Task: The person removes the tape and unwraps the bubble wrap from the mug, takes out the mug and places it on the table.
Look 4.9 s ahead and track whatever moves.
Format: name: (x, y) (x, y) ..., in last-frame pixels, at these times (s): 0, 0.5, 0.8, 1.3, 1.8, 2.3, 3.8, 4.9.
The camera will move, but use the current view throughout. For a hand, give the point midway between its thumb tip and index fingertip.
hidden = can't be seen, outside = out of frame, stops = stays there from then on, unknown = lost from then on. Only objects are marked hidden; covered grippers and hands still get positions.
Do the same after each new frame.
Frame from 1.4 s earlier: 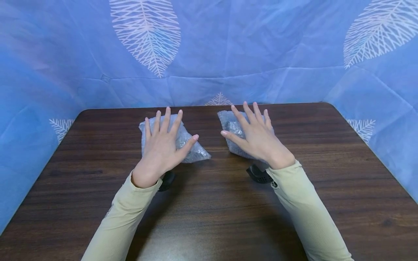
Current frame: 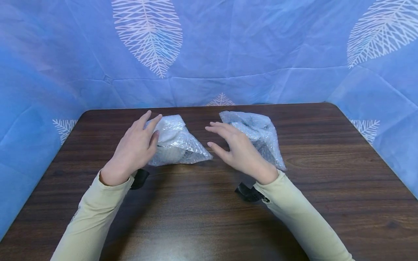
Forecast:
clear bubble wrap sheet: (175, 142) (175, 142) (175, 142) (173, 146) (174, 149) (180, 153) (199, 167) (206, 168)
left hand: (164, 124) (162, 124) (162, 126) (163, 128) (166, 131) (171, 138) (194, 155) (202, 154)
right hand: (212, 136) (204, 144) (203, 145) (204, 147) (208, 150) (215, 156) (241, 174) (237, 171)

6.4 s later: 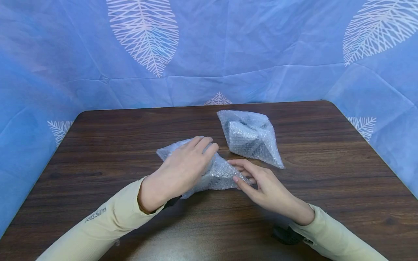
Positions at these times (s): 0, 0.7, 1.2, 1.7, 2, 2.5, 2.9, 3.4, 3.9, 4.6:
clear bubble wrap sheet: (212, 173) (204, 174) (200, 175) (196, 176) (195, 178) (190, 178) stops
left hand: (215, 157) (211, 148) (200, 142) (191, 139) (180, 139) (167, 147) (169, 160) (178, 160) (181, 161) (180, 166)
right hand: (236, 170) (236, 171) (236, 171) (236, 171) (236, 171) (236, 171) (236, 171) (233, 169) (221, 167) (216, 166)

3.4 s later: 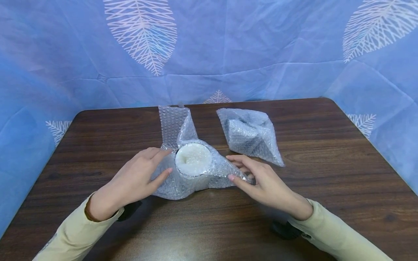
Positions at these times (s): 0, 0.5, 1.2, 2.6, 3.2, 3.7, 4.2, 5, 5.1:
clear bubble wrap sheet: (191, 178) (190, 178) (189, 179) (192, 175) (202, 170) (205, 159) (204, 165) (168, 178) (168, 178)
left hand: (177, 160) (181, 160) (179, 165) (174, 189) (163, 178) (152, 160) (147, 143) (183, 219) (183, 223)
right hand: (233, 167) (221, 166) (215, 165) (228, 148) (237, 150) (243, 161) (244, 169) (248, 170) (249, 171)

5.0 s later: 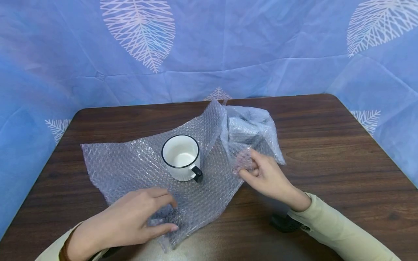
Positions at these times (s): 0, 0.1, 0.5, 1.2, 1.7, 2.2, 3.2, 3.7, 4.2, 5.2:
clear bubble wrap sheet: (167, 178) (167, 178) (166, 178) (165, 169) (165, 163) (166, 164) (162, 154) (163, 155) (164, 154) (183, 163)
white mug with black rim: (182, 157) (182, 157) (182, 157) (182, 157) (182, 157) (182, 157) (182, 157) (181, 143) (181, 142) (160, 139)
left hand: (182, 219) (182, 222) (181, 232) (166, 197) (159, 179) (153, 184) (191, 162) (197, 165) (194, 162) (167, 151)
right hand: (248, 170) (249, 170) (246, 170) (238, 173) (235, 177) (240, 165) (243, 166) (242, 171) stops

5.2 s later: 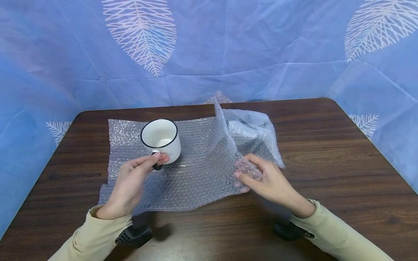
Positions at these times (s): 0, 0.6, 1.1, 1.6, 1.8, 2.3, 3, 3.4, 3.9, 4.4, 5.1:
clear bubble wrap sheet: (183, 165) (183, 167) (179, 167) (175, 166) (175, 166) (174, 165) (200, 150) stops
white mug with black rim: (161, 141) (151, 152) (133, 159) (98, 157) (85, 160) (79, 170) (106, 164) (112, 161) (120, 158) (133, 153) (142, 147)
bubble-wrapped bundle with dark item inside: (251, 134) (251, 134) (251, 134) (251, 134) (251, 134) (251, 134) (251, 134) (251, 134) (250, 130) (256, 130) (261, 130)
left hand: (168, 154) (153, 169) (132, 180) (98, 172) (85, 172) (76, 181) (109, 178) (117, 175) (127, 173) (140, 167) (150, 160)
right hand: (240, 173) (242, 167) (246, 163) (250, 159) (250, 158) (249, 159) (246, 160) (246, 160) (255, 153) (269, 136) (270, 131)

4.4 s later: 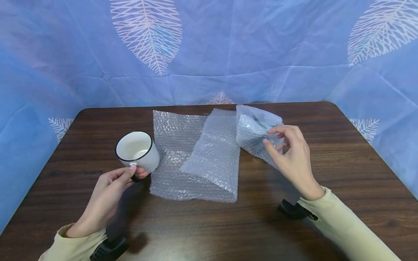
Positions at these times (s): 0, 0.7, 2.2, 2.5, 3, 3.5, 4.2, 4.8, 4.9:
white mug with black rim: (138, 152) (147, 147) stops
bubble-wrapped bundle with dark item inside: (259, 131) (264, 131) (283, 157) (277, 163) (265, 167) stops
left hand: (145, 166) (154, 159) (172, 166) (196, 171) (248, 183) (267, 170) stops
right hand: (272, 138) (273, 133) (296, 167) (287, 172) (281, 170) (275, 171) (274, 168) (278, 164) (281, 163)

